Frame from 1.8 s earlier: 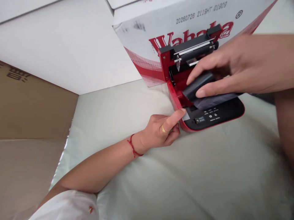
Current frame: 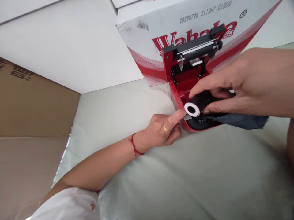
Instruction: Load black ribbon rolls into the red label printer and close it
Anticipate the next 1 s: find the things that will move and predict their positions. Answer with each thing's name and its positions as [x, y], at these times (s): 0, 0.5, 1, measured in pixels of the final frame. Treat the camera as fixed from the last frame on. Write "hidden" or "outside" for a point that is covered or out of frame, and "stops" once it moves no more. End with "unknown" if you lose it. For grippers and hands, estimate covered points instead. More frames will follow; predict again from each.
black ribbon roll: [199, 104] [197, 97] [195, 92]

